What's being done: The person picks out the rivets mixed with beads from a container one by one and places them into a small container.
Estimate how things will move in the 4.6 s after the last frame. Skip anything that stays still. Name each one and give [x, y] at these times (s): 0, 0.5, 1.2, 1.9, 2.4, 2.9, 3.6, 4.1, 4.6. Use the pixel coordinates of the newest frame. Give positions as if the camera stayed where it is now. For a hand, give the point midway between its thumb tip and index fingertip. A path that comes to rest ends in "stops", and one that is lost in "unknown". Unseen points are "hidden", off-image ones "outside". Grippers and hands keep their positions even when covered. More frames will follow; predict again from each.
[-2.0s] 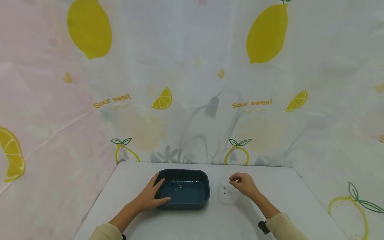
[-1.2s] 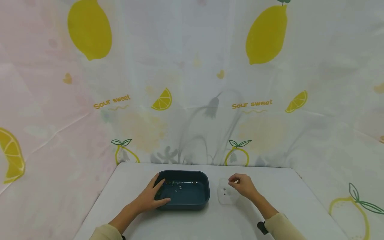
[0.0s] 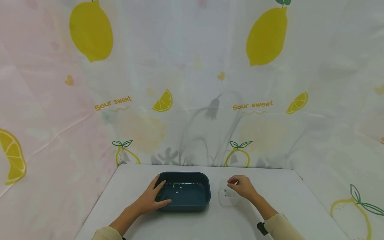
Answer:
right hand: [225, 185] [225, 185] [226, 184] [219, 174] [210, 173] [203, 174] [193, 175] [188, 178] [184, 180]

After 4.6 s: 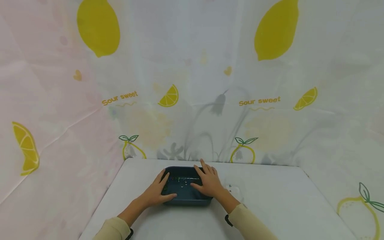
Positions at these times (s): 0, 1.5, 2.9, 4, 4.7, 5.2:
right hand: [190, 175] [185, 179] [185, 181] [184, 182] [178, 181] [178, 183]

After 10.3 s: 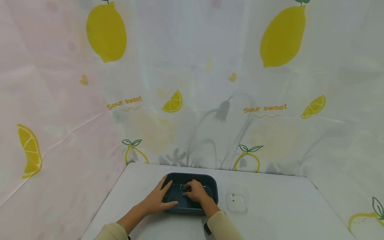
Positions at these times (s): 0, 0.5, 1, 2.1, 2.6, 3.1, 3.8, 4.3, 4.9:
right hand: [180, 194] [181, 193] [182, 193] [183, 193] [183, 194] [183, 193] [183, 194] [183, 193] [182, 186]

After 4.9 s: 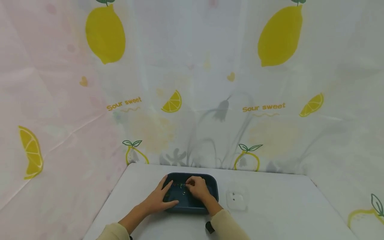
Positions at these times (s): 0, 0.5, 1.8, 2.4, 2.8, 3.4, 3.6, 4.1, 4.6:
small metal rivet: [186, 184] [187, 180] [202, 178] [217, 175] [225, 175] [231, 175] [234, 177] [239, 179] [237, 183]
right hand: [182, 185] [184, 181] [199, 178] [215, 177] [222, 176] [230, 176] [232, 178] [237, 180] [235, 185]

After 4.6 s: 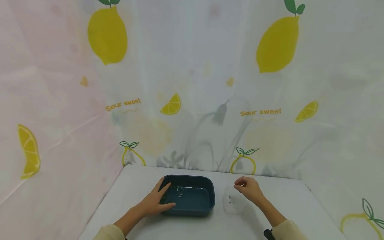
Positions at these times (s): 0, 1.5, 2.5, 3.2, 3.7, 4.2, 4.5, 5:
small metal rivet: [234, 185] [233, 188] [233, 190] [232, 192] [233, 192] [232, 192] [230, 199] [230, 199]

